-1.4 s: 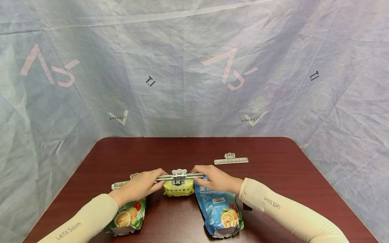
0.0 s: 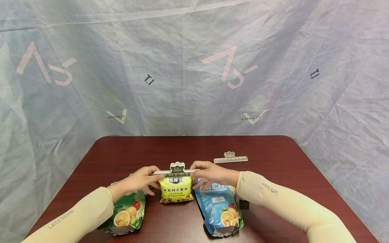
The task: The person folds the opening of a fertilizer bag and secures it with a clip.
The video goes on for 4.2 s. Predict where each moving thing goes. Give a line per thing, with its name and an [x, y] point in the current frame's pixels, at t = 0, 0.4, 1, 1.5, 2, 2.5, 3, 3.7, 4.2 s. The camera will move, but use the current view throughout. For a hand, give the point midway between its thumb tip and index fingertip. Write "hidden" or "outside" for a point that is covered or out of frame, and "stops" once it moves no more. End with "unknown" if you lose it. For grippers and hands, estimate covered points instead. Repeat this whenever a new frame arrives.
yellow fertilizer bag with clip: [176, 188] [175, 193] [173, 200] [172, 204] stops
right hand: [191, 175] [190, 178] [189, 182] [187, 184] [186, 180] [186, 176] stops

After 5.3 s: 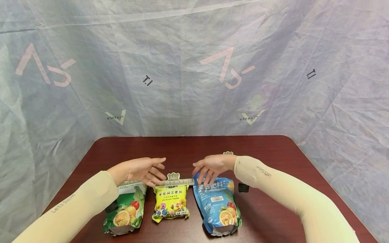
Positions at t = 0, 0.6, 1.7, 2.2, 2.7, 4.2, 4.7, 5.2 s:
left hand: [165, 164] [178, 162] [194, 178] [195, 181] [195, 182] [197, 179] stops
right hand: [193, 171] [205, 165] [227, 166] [230, 171] [228, 176] [231, 179] [232, 178] [232, 176]

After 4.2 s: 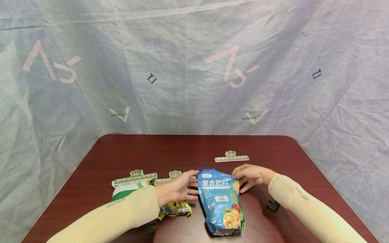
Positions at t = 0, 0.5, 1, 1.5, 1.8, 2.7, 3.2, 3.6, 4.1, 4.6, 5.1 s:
blue fertilizer bag: [221, 202] [221, 201] [221, 201] [221, 202] [222, 201] [223, 197] [223, 193] [222, 188] [222, 183] [220, 178] [219, 174]
left hand: [199, 178] [200, 178] [201, 179] [201, 177] [201, 175] [201, 171] [201, 168] [202, 164] [202, 161] [201, 158] [200, 156]
right hand: [233, 179] [234, 177] [234, 175] [235, 175] [236, 174] [239, 169] [239, 167] [240, 163] [241, 161] [240, 159] [239, 158]

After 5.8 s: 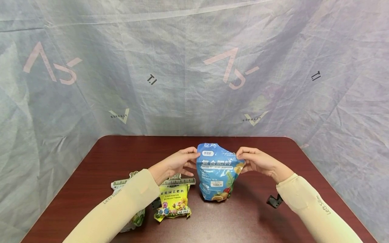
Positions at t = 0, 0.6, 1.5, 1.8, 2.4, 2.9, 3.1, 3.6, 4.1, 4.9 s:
left hand: [199, 156] [200, 156] [197, 152] [199, 154] [208, 162] [208, 163] [208, 164] stops

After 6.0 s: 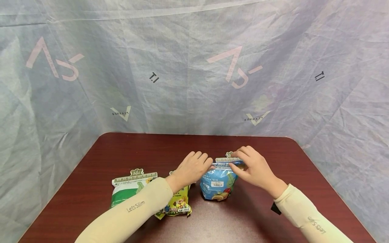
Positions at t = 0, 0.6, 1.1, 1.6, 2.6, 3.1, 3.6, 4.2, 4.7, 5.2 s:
left hand: [211, 166] [210, 167] [210, 167] [210, 167] [210, 168] [207, 169] [205, 169] stops
right hand: [231, 161] [226, 166] [221, 166] [221, 166] [226, 168] [230, 169] stops

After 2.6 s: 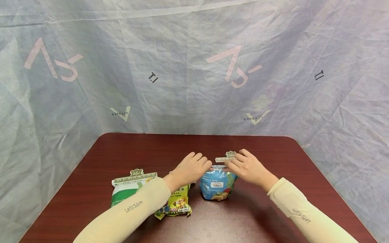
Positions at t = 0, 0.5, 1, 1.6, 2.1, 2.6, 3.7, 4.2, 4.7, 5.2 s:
right hand: [226, 167] [230, 168] [231, 170] [233, 171] [232, 170] [231, 168] [240, 151] [240, 151] [238, 154] [234, 154]

